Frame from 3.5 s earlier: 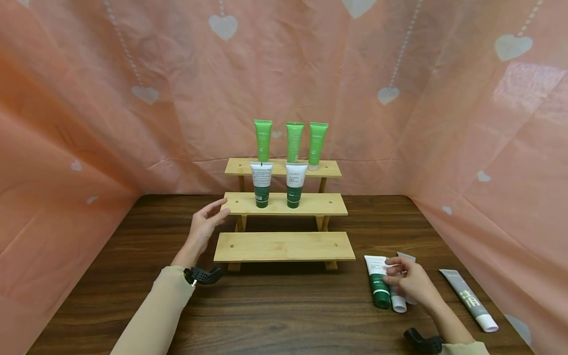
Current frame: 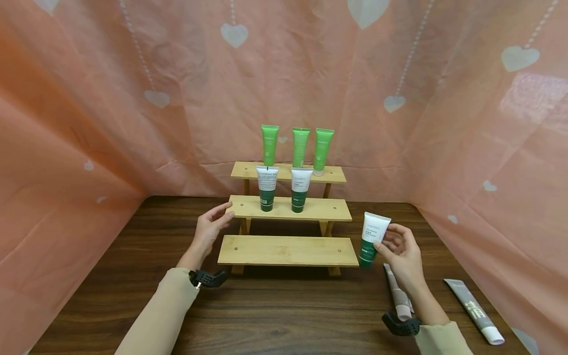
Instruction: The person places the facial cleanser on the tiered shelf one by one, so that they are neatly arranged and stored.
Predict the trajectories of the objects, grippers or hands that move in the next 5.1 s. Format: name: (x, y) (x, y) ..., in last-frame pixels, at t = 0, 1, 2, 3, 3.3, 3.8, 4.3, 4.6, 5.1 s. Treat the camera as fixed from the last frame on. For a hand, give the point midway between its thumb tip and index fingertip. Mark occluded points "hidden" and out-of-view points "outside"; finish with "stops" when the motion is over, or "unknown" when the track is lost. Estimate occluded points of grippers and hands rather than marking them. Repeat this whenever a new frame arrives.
white and dark green cleanser tube: (372, 240) (341, 200) (326, 190) stops
right hand: (386, 234) (356, 195) (339, 186) (362, 218) (378, 232) (404, 257) (422, 275) (421, 279) (416, 279)

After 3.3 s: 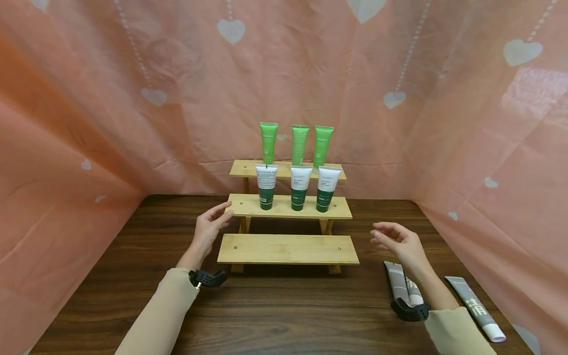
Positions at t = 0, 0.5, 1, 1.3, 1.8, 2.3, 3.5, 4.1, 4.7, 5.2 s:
gray cleanser tube with gold lettering: (413, 285) (413, 285) (413, 285) (414, 285) (413, 285) hidden (383, 250) (353, 237) (309, 228) (281, 227)
right hand: (379, 230) (405, 255) (423, 273) (422, 277) (417, 277) unknown

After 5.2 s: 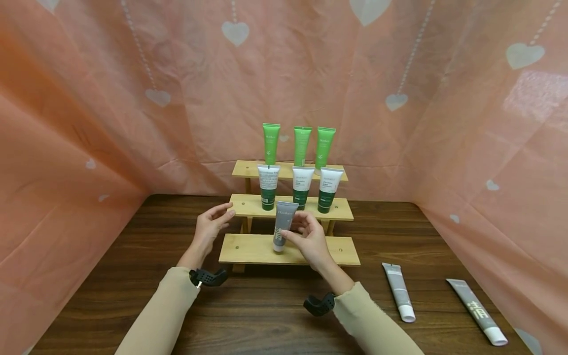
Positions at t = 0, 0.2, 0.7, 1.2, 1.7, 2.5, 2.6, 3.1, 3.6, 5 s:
gray cleanser tube with gold lettering: (282, 227) (276, 226) (268, 230) (262, 229) stops
gray cleanser tube with small white print: (399, 291) (399, 291) (399, 291) (399, 291) (399, 291) (399, 291) (399, 291) (399, 291) (399, 292) (395, 274)
right hand: (291, 223) (284, 223) (277, 228) (270, 228) (293, 233) (349, 249) (357, 252) (395, 267) (410, 281) (401, 271)

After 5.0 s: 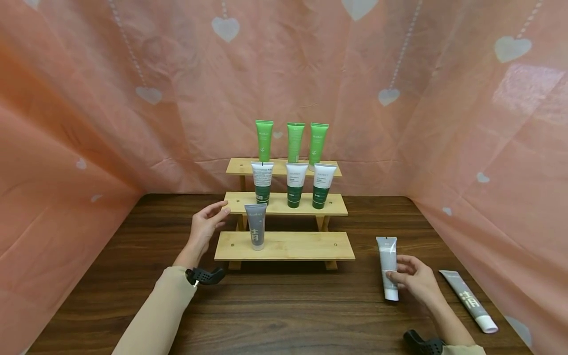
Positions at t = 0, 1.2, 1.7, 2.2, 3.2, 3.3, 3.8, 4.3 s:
gray cleanser tube with small white print: (389, 267) (383, 243) (361, 235) (336, 230) (296, 227) stops
right hand: (395, 264) (390, 243) (368, 235) (344, 228) (305, 224) (304, 225) (312, 228) (341, 236)

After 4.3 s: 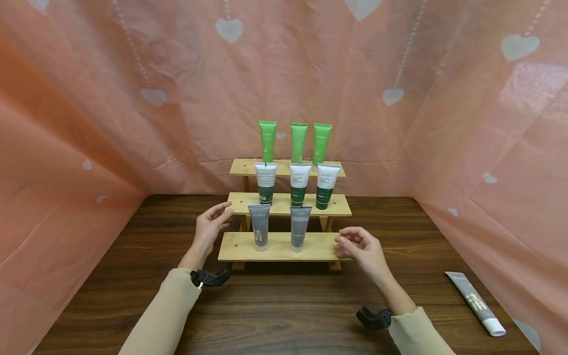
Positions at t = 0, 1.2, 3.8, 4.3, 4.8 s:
gray cleanser tube with gold lettering: (475, 302) (475, 302) (457, 305) (444, 290) (430, 275)
right hand: (345, 237) (421, 267) (463, 304) unknown

